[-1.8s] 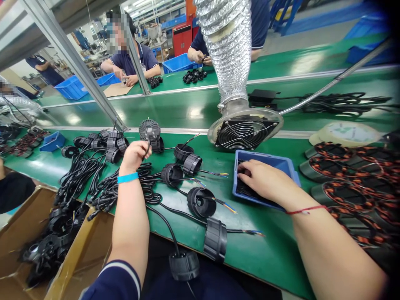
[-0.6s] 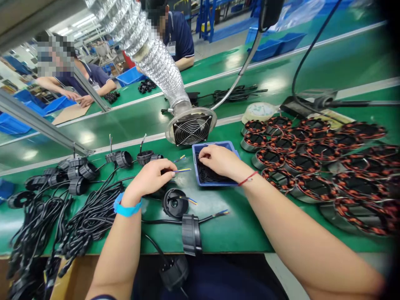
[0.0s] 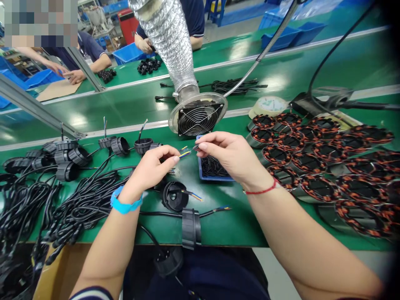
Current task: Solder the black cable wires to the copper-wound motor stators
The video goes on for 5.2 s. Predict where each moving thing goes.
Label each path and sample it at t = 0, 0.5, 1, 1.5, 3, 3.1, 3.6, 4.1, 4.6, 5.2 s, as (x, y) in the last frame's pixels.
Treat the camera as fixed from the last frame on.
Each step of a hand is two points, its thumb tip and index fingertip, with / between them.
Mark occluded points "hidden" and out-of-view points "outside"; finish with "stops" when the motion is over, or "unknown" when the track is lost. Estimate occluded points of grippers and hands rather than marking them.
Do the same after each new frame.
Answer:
right hand: (197, 144)/(197, 144) (193, 146)/(193, 147) (193, 150)/(190, 151) (195, 149)/(191, 150) (193, 147)/(194, 147) (194, 147)/(193, 147) (191, 152)/(192, 153) (190, 151)/(187, 148) (197, 151)/(191, 152) (196, 153)/(190, 154)

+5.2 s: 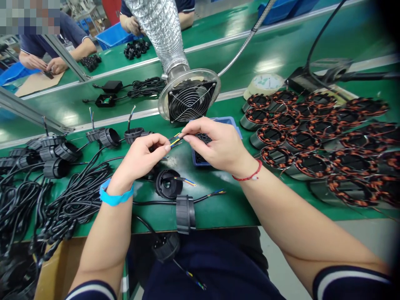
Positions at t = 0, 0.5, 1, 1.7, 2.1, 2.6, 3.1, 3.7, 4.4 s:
black cable with round cap: (109, 137) (109, 137) (109, 137) (109, 137) (109, 137) (109, 137) (109, 142) (122, 133) (129, 132)
black cable with round cap: (94, 135) (94, 135) (94, 135) (94, 135) (94, 135) (87, 144) (103, 136) stops
black cable with round cap: (152, 151) (151, 149) (152, 151) (149, 151) (148, 152) (147, 142) (147, 142) (147, 142) hidden
left hand: (171, 147)/(169, 152) (168, 144)/(167, 147) (166, 148)/(168, 144) (164, 147)/(162, 152) (163, 150)/(160, 154) (100, 138)/(101, 132) (123, 145)/(120, 142) (127, 133)/(128, 136) (152, 139)/(154, 141)
right hand: (186, 138)/(180, 139) (193, 129)/(184, 129) (173, 140)/(176, 144) (174, 148)/(172, 135) (174, 142)/(176, 140) (204, 147)/(202, 142) (198, 146)/(195, 145) (193, 144)/(192, 144) (198, 135)/(195, 139)

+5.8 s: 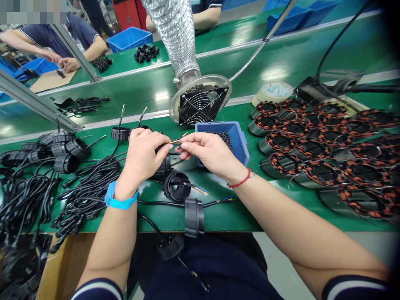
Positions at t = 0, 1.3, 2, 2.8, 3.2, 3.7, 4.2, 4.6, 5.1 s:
black cable with round cap: (144, 131) (143, 132) (142, 132) (143, 133) (142, 133) (140, 137) (138, 143) stops
left hand: (170, 144)/(169, 147) (171, 145)/(169, 148) (172, 145)/(170, 148) (171, 146)/(171, 149) (165, 145)/(166, 149) (160, 144)/(168, 137) (123, 142)/(116, 133) (124, 138)/(124, 139) (116, 127)/(122, 130)
right hand: (178, 144)/(180, 145) (204, 145)/(202, 143) (191, 136)/(192, 136) (180, 139)/(182, 143) (173, 146)/(177, 148) (197, 133)/(198, 127) (205, 150)/(205, 146) (204, 148)/(203, 148) (205, 144)/(201, 147)

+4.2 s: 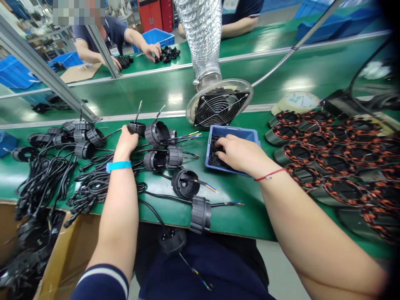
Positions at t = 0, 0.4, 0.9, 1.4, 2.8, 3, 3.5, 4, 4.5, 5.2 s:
black cable with round cap: (136, 129) (134, 132) (132, 129) (140, 139) (139, 142) stops
left hand: (136, 135)/(131, 126) (138, 131)/(138, 133) (134, 119)/(138, 123) (154, 128)/(159, 124) (155, 133)/(156, 137) (156, 132)/(155, 137) (153, 131)/(153, 136) (153, 134)/(152, 141) (154, 134)/(154, 140) (153, 135)/(152, 143)
right hand: (217, 151)/(217, 147) (216, 149)/(215, 149) (218, 145)/(213, 148) (220, 137)/(217, 141) (166, 115)/(173, 118) (166, 119)/(171, 122) (156, 126)/(168, 128) (161, 120)/(171, 124) (162, 123)/(169, 120) (158, 123)/(169, 125)

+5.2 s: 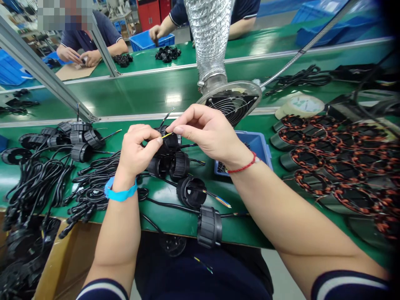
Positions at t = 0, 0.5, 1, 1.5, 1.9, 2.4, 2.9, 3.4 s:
black cable with round cap: (144, 147) (145, 145) (142, 142) (143, 139) (146, 139) (113, 150) (75, 163) (75, 163)
black cable with round cap: (173, 245) (173, 245) (173, 245) (173, 245) (173, 245) (173, 245) (173, 245) (176, 282)
left hand: (160, 139)/(158, 148) (163, 139)/(161, 145) (153, 138)/(157, 136) (156, 136)/(153, 127) (159, 137)/(158, 128) (118, 119)/(108, 102) (167, 278)/(160, 255) outside/(175, 256)
right hand: (170, 128)/(178, 129) (165, 138)/(168, 140) (166, 135)/(168, 135) (160, 136)/(163, 127) (161, 136)/(163, 135) (188, 122)/(185, 98) (201, 155)/(189, 136) (227, 163)/(208, 139)

